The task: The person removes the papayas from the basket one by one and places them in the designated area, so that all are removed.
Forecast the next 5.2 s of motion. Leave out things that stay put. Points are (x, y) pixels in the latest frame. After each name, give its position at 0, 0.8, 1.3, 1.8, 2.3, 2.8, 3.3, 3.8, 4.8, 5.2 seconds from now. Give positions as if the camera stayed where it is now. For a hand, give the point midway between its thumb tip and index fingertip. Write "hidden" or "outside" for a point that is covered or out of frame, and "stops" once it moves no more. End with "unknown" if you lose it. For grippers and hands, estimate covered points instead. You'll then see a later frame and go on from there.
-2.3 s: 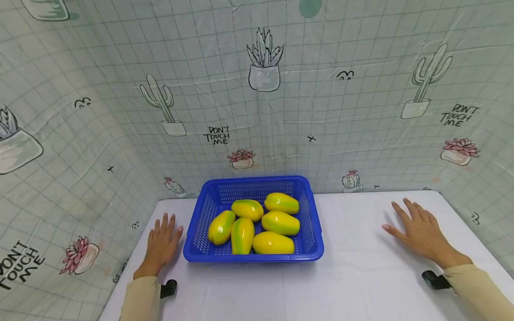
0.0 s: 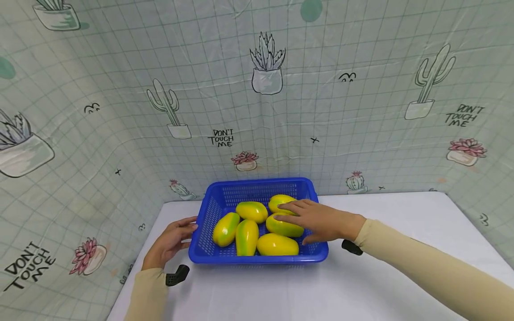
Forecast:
yellow-green papaya: (278, 245) (278, 245) (278, 247) (278, 247) (278, 248) (279, 238) (296, 212) (330, 200) (345, 215) (344, 218)
right hand: (290, 230) (280, 242) (279, 246) (277, 244) (278, 247) (279, 233) (298, 212) (333, 199) (344, 212) (343, 214)

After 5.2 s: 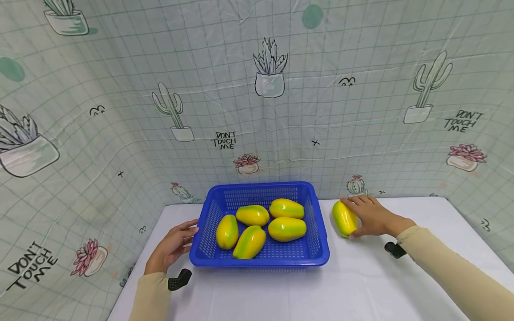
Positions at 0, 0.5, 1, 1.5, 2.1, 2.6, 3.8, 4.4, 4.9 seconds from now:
yellow-green papaya: (288, 229) (288, 229) (288, 229) (288, 229) (288, 229) (287, 229) (287, 232) (287, 240) (288, 236)
right hand: (344, 218) (343, 217) (341, 210) (316, 202) (291, 220) (288, 228) (288, 235) (287, 240) (288, 235)

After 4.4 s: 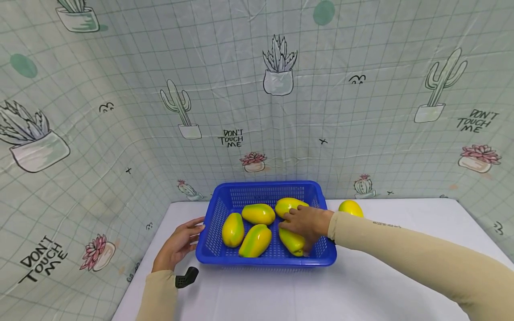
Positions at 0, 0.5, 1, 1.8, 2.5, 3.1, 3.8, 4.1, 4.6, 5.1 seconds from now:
yellow-green papaya: (293, 239) (294, 235) (309, 209) (363, 201) (380, 214) (379, 221) stops
right hand: (293, 240) (294, 235) (308, 210) (362, 204) (379, 215) (377, 222) stops

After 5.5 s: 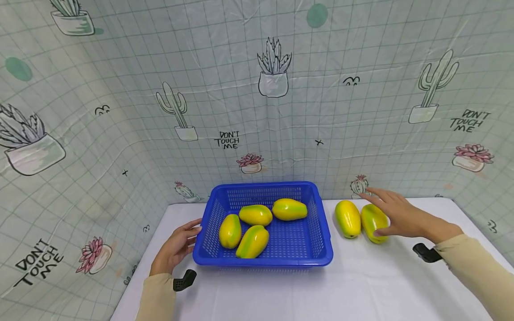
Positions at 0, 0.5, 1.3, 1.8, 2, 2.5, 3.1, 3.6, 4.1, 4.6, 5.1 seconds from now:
yellow-green papaya: (290, 210) (290, 210) (290, 210) (290, 210) (290, 210) (290, 210) (290, 210) (288, 210) (288, 211) (294, 220) (296, 225)
right hand: (365, 214) (348, 206) (320, 204) (305, 204) (300, 206) (292, 209) (284, 213) (284, 213) (287, 215) (294, 221) (294, 226)

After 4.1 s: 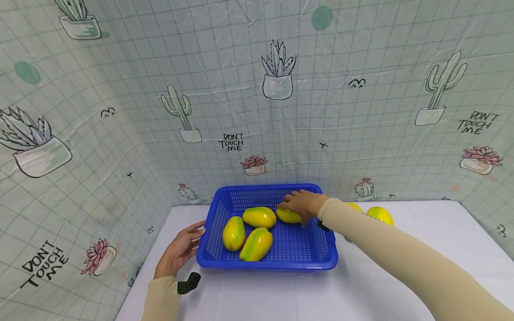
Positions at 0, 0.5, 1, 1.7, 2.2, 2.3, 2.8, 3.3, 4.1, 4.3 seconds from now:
yellow-green papaya: (292, 213) (298, 223) (300, 228) (306, 214) (330, 209) (336, 209) (362, 215) (387, 215) (412, 218) (414, 219)
right hand: (291, 217) (298, 223) (298, 228) (303, 214) (327, 209) (333, 210) (359, 215) (385, 217) (410, 220) (411, 221)

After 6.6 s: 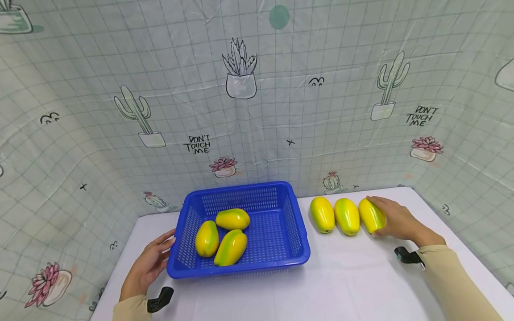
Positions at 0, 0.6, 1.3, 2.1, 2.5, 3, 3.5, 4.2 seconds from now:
right hand: (369, 215) (370, 217) (352, 208) (307, 215) (283, 218) (265, 222) (251, 228) (241, 242)

